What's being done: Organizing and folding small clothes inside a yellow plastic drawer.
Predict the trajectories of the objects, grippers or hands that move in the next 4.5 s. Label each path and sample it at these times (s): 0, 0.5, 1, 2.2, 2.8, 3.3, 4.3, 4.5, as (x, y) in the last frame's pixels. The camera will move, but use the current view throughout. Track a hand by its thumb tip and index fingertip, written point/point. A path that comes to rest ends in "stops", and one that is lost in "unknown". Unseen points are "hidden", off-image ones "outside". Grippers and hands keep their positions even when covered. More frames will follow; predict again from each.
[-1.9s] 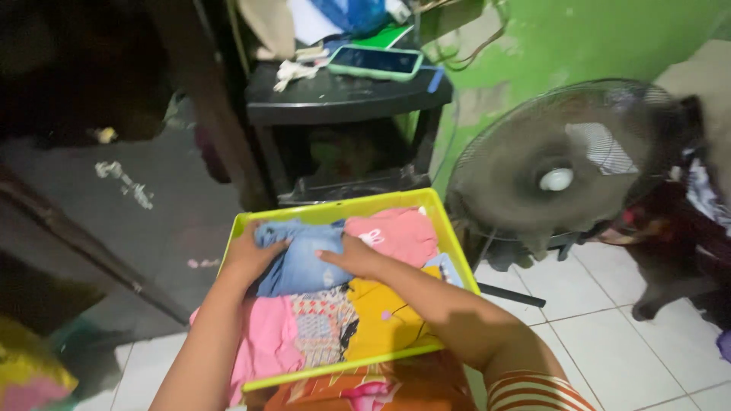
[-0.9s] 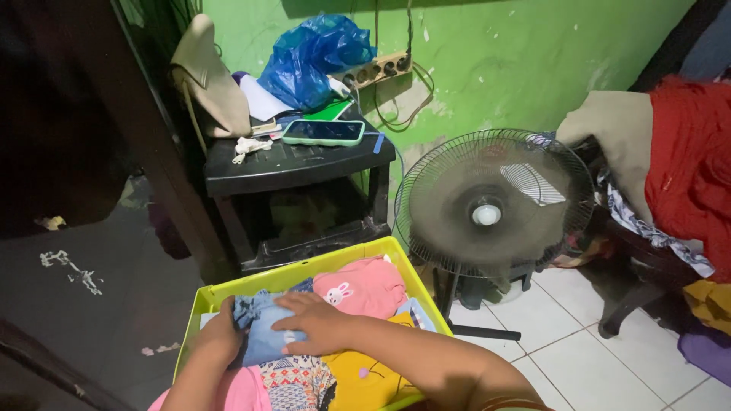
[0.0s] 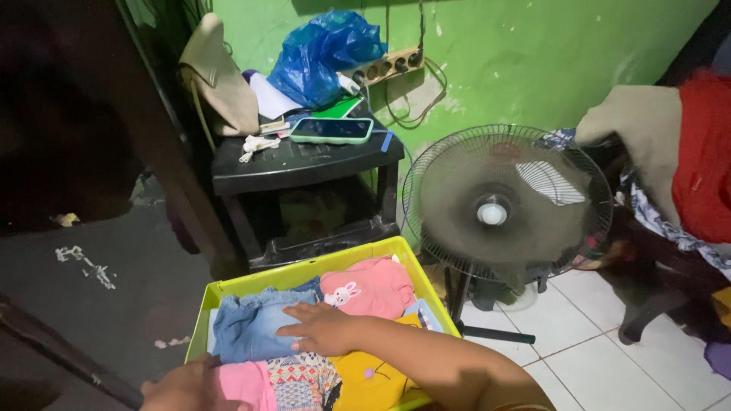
folded bright pink garment: (240, 388) (245, 391) (266, 333) (281, 305) (282, 309) (284, 319) (272, 306) (262, 304)
left hand: (244, 410)/(215, 365) outside/(225, 367) (259, 339)/(237, 305) (280, 314)/(282, 291) (275, 314)/(283, 294) (275, 317)/(285, 302) (253, 305)/(267, 294) (245, 304)/(256, 292)
right hand: (295, 351)/(277, 335) (294, 349)/(277, 334) (310, 274)/(276, 294) (313, 261)/(288, 275) (320, 260)/(298, 270) (315, 277)/(297, 285) (297, 316)/(291, 313) (297, 359)/(284, 344)

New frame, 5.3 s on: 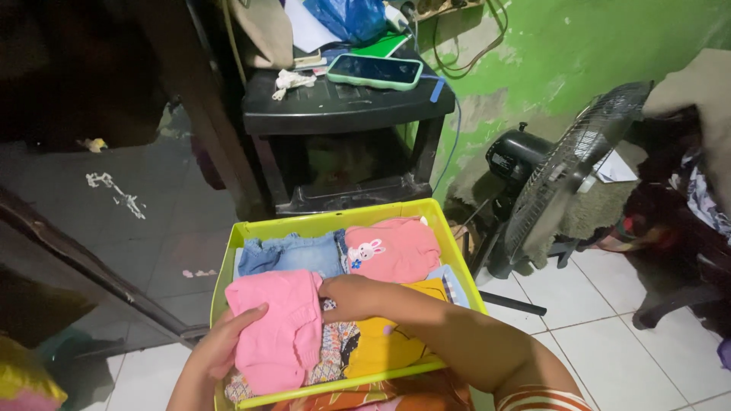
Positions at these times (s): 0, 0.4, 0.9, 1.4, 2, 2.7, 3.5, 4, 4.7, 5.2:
folded bright pink garment: (275, 328) (225, 302) (257, 348) (269, 334) (273, 328) (271, 328) (278, 340) (273, 346) (275, 340) (271, 345)
left hand: (262, 308)/(274, 300) (188, 291)/(208, 275) (232, 321)/(249, 312) (262, 320)/(249, 296) (263, 341)/(217, 293) (304, 358)/(291, 295) (306, 361)/(288, 289) (306, 360)/(295, 282) (296, 332)/(281, 275) (282, 347)/(266, 295)
right hand: (320, 323)/(317, 301) (322, 326)/(317, 303) (317, 327)/(312, 304) (320, 330)/(312, 300) (324, 333)/(314, 303) (319, 326)/(307, 284) (322, 314)/(304, 283) (321, 309)/(306, 278) (321, 308)/(313, 266) (328, 305)/(315, 265)

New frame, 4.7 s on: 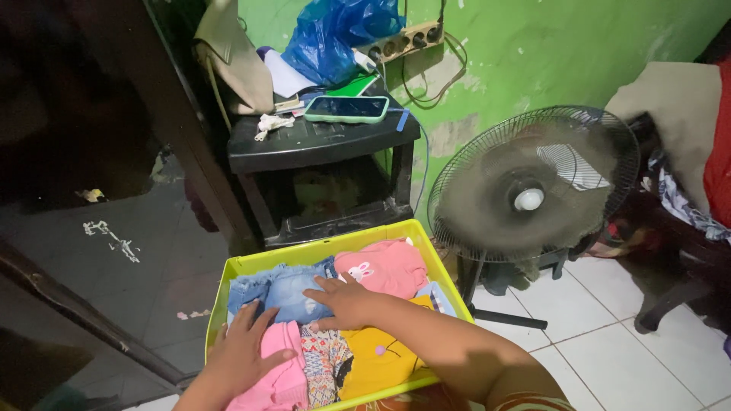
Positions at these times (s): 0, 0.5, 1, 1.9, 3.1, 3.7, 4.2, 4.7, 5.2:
folded bright pink garment: (272, 368) (268, 372) (272, 346) (314, 305) (308, 320) (312, 321) (319, 310) (316, 319) (315, 324)
left hand: (292, 357)/(275, 302) (279, 373)/(261, 323) (264, 363)/(259, 320) (285, 291)/(300, 291) (264, 284)/(292, 286) (263, 286)/(292, 292) (289, 307)/(302, 303) (292, 308)/(302, 304) (294, 312)/(306, 305)
right hand: (316, 332)/(306, 292) (322, 329)/(307, 290) (313, 310)/(304, 283) (318, 296)/(307, 276) (312, 309)/(299, 290) (318, 305)/(305, 289) (324, 295)/(310, 277) (321, 315)/(309, 293) (322, 321)/(322, 294)

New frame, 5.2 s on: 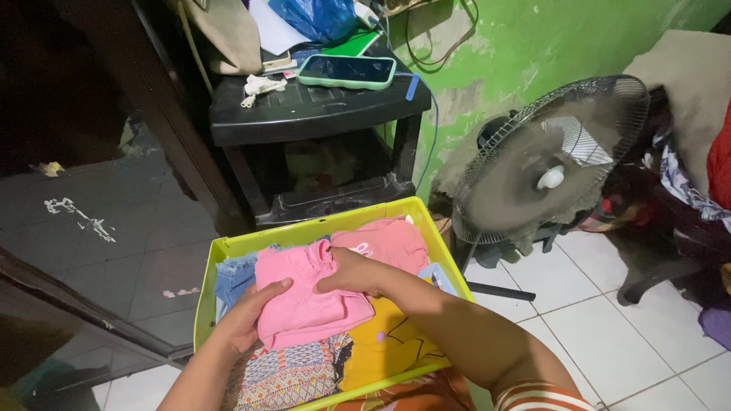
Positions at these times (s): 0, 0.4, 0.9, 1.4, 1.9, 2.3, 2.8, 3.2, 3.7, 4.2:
folded bright pink garment: (308, 295) (312, 295) (321, 268) (359, 209) (376, 252) (372, 258) (380, 255) (390, 250) stops
folded blue denim shorts: (236, 280) (236, 280) (236, 280) (236, 280) (236, 280) (236, 280) (236, 280) (236, 280) (236, 280) (287, 295)
left hand: (286, 283)/(297, 275) (287, 283)/(298, 277) (258, 266)/(282, 264) (242, 257)/(267, 257) (267, 261)/(275, 256) (371, 258)/(354, 214) (357, 294)/(354, 224) (310, 298)/(309, 288) (317, 293)/(313, 283) (320, 298)/(314, 284)
right hand: (315, 292)/(314, 264) (317, 292)/(311, 267) (330, 259)/(323, 236) (387, 202)/(367, 204) (393, 245)/(389, 219) (369, 260)/(357, 228) (361, 262)/(363, 238) (341, 345)/(334, 313) (327, 305)/(326, 280) (338, 309)/(329, 274)

